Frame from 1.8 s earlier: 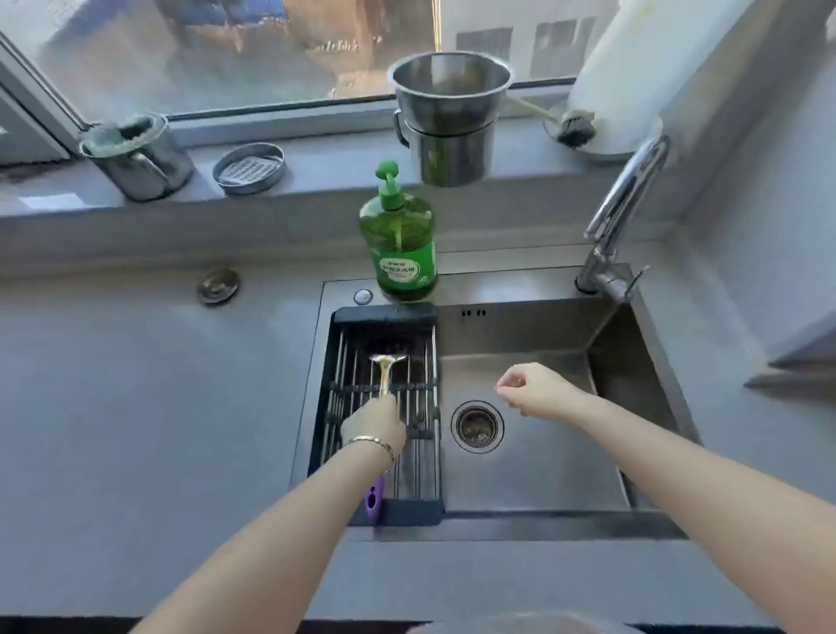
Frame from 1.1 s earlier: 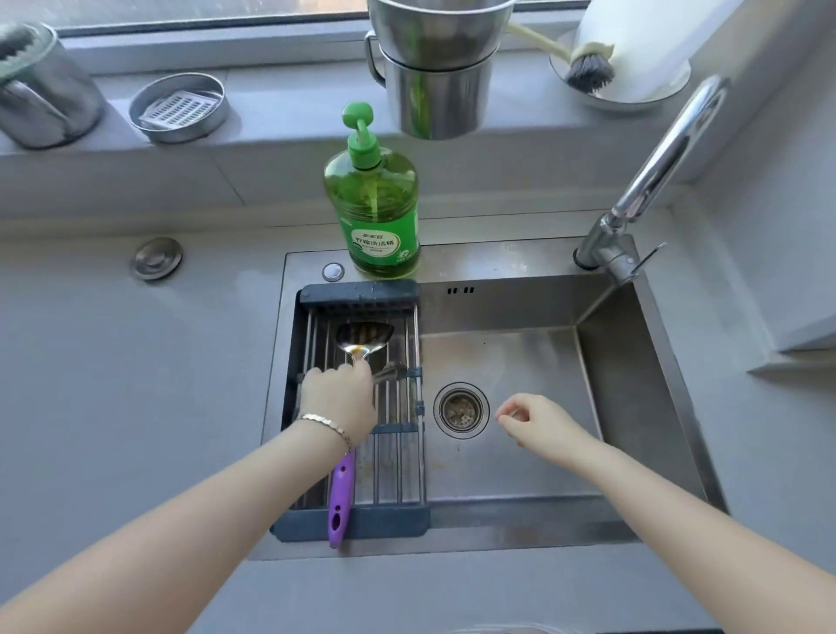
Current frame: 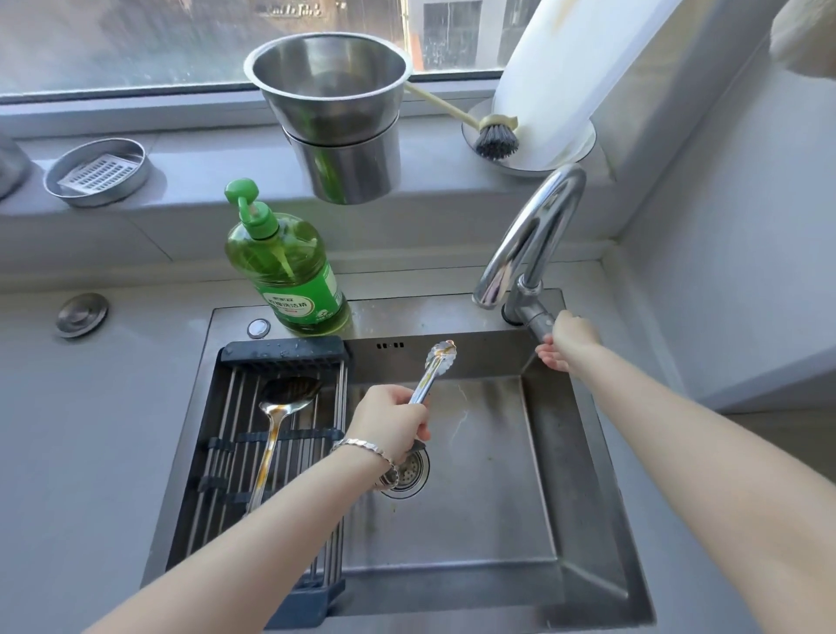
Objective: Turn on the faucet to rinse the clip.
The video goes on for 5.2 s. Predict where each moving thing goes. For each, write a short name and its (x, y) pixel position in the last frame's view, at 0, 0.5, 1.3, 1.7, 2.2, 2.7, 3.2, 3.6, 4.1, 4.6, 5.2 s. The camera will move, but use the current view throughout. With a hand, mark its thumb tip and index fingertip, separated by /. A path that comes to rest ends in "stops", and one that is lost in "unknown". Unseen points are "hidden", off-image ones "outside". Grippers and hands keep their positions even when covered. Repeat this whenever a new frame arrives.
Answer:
metal tongs: (426, 382) (423, 388) (424, 420) (415, 417) (418, 409) (428, 406) (385, 416) (406, 422) (410, 429) (441, 414) (423, 396)
left hand: (414, 419)/(428, 417) (414, 421)/(428, 416) (423, 456)/(429, 456) (414, 453)/(425, 456) (421, 438)/(432, 441) (438, 425)/(426, 422) (378, 397)/(384, 416) (394, 419)/(398, 414) (384, 395)/(398, 403) (417, 377)/(441, 401) (429, 405)/(431, 424)
right hand: (562, 319)/(541, 344) (564, 325)/(549, 344) (434, 360)/(428, 378) (420, 368)/(416, 379) (407, 385)/(420, 390) (443, 354)/(444, 374) (475, 389)/(457, 405) (457, 370)/(440, 379) (455, 361)/(453, 347) (479, 339)/(464, 328) (433, 352)/(421, 363)

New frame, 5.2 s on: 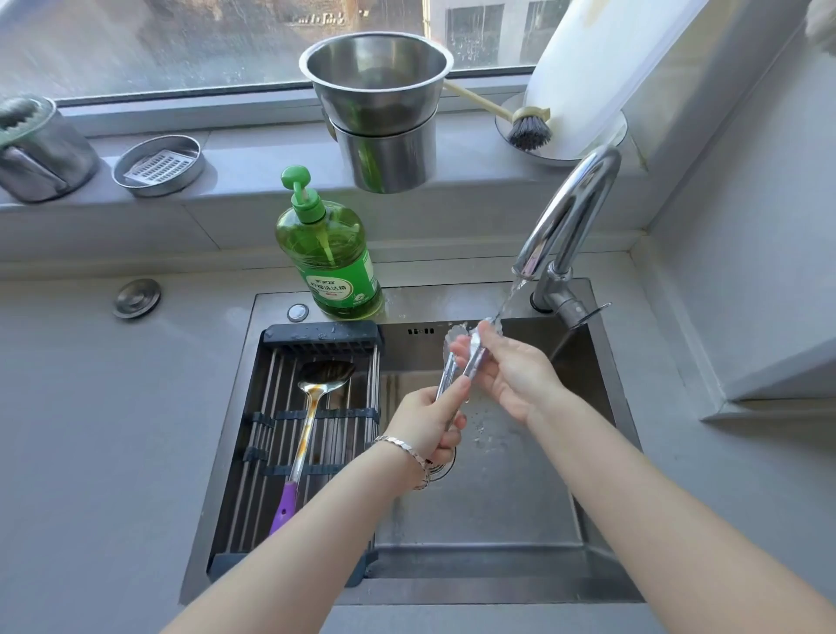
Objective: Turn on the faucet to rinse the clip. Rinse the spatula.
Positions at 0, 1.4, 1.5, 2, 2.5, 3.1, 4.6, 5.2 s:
metal tongs: (460, 370) (519, 341) (521, 342) (453, 382) (494, 373) (495, 464) (487, 501) (487, 501)
metal spatula with purple handle: (302, 450) (302, 450) (302, 450) (302, 450) (302, 450) (302, 450) (361, 442) (383, 441)
left hand: (467, 376)/(467, 396) (510, 324)/(499, 343) (511, 317)/(495, 361) (443, 387)/(436, 430) (454, 387)/(466, 439) (412, 440)/(424, 447) (375, 433)/(370, 432) (401, 433)/(394, 443)
right hand: (470, 328)/(459, 338) (551, 310)/(532, 322) (541, 311)/(528, 326) (469, 298)/(477, 327) (456, 385)/(459, 390) (482, 471)/(542, 463) (403, 417)/(409, 362) (433, 415)/(444, 357)

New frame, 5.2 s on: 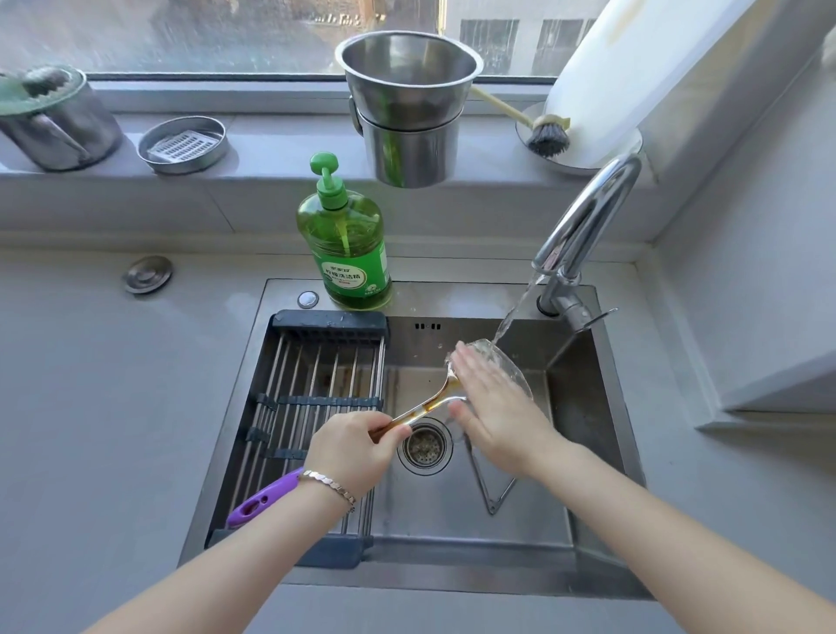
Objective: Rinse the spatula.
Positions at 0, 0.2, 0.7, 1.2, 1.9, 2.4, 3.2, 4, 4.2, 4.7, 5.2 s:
metal spatula with purple handle: (392, 425) (392, 423) (395, 422) (443, 391) (465, 378) (449, 366) (462, 368) (460, 362) (451, 366) (420, 416) (412, 424)
left hand: (410, 418)/(402, 428) (412, 416)/(404, 428) (415, 412)/(405, 426) (462, 379)/(448, 395) (417, 397)/(398, 402) (406, 384)/(391, 381) (425, 362)/(427, 350) (414, 360)/(412, 350) (404, 362)/(401, 353) (404, 440)/(378, 441) (400, 429)/(365, 469)
right hand: (445, 400)/(455, 348) (445, 383)/(459, 338) (484, 352)/(497, 331) (469, 367)/(464, 369) (506, 354)/(507, 347) (474, 341)/(468, 339) (455, 378)/(457, 373) (455, 355)/(450, 354) (456, 361)/(453, 359) (480, 383)/(477, 385) (497, 394)/(501, 372)

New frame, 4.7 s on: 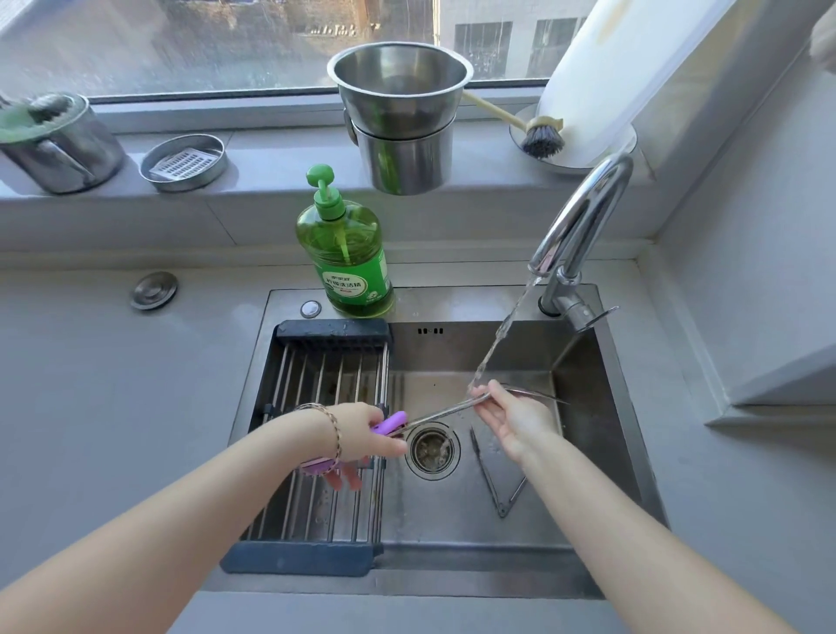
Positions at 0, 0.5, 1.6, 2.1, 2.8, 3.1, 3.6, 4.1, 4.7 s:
metal spatula with purple handle: (425, 421) (416, 430) (390, 442) (390, 444) (476, 430) (484, 373) (434, 324) (397, 340) (481, 410)
left hand: (408, 446)/(383, 447) (404, 435)/(371, 476) (373, 444)/(342, 490) (380, 446)/(343, 493) (480, 417)/(488, 487) (471, 296)/(474, 326) (378, 278)/(395, 274) (339, 307)/(341, 309) (502, 369)/(493, 363)
right hand: (484, 386)/(480, 388) (501, 396)/(504, 374) (450, 456)/(456, 373) (453, 437)/(453, 372) (457, 389)/(463, 381) (462, 303)/(456, 340) (474, 356)/(470, 350) (479, 328)/(483, 371) (571, 358)/(571, 349)

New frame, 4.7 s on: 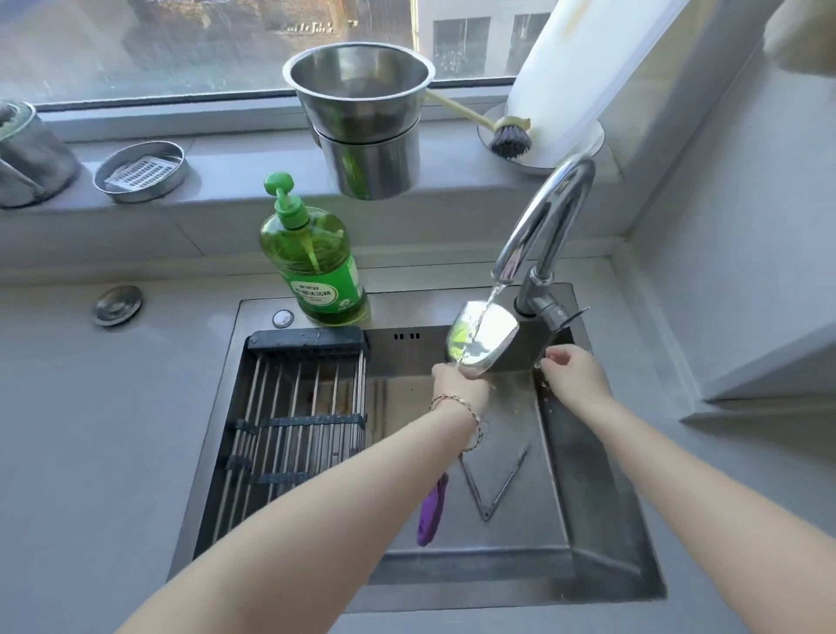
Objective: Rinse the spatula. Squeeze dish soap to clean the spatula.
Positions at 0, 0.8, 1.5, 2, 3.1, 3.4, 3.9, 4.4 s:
metal spatula with purple handle: (455, 418) (404, 414) (352, 377) (240, 287) (224, 296) (247, 343) (284, 423) (294, 432)
left hand: (475, 376)/(465, 370) (431, 383)/(408, 381) (328, 294)/(332, 302) (249, 173)/(237, 183) (239, 158)/(251, 194) (253, 272)/(263, 322) (362, 329)/(369, 361) (377, 340)/(380, 378)
right hand: (544, 360)/(545, 351) (509, 373)/(515, 343) (381, 336)/(368, 330) (269, 193)/(267, 233) (315, 200)/(285, 229) (399, 244)/(363, 254) (377, 329)/(362, 339) (406, 401)/(418, 318)

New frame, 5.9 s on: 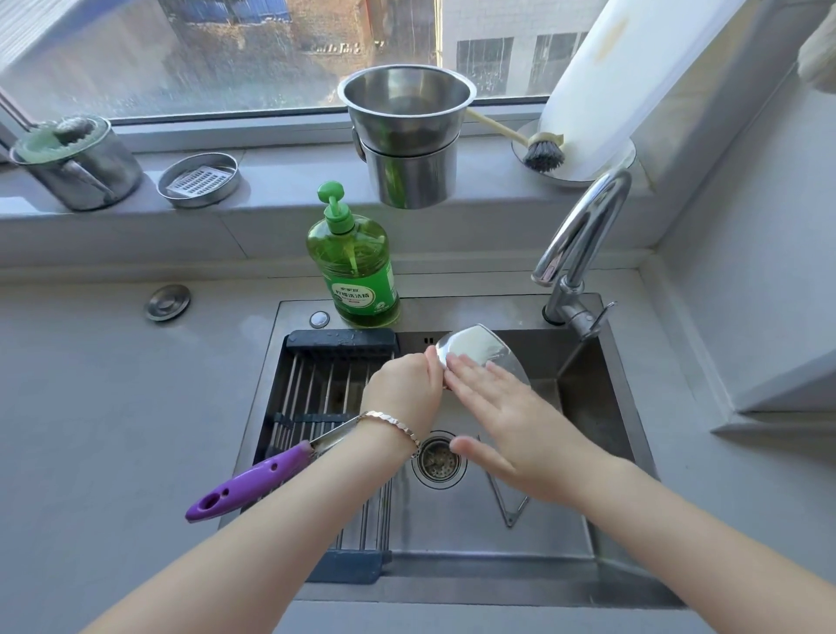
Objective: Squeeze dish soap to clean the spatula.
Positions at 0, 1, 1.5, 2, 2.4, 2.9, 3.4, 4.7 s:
metal spatula with purple handle: (353, 426) (432, 421) (418, 421) (424, 421) (422, 417) (422, 414) (430, 410) (458, 401)
left hand: (428, 340)/(429, 371) (449, 424)/(409, 440) (421, 425)/(385, 439) (429, 426)/(392, 440) (428, 418)/(399, 442) (427, 411)/(404, 438) (427, 429)/(412, 438) (440, 445)/(422, 463)
right hand: (437, 432)/(445, 372) (464, 403)/(475, 387) (521, 396)/(519, 334) (469, 415)/(476, 354) (454, 422)/(477, 374) (435, 440)/(443, 386) (506, 363)/(491, 365) (475, 357)/(470, 353)

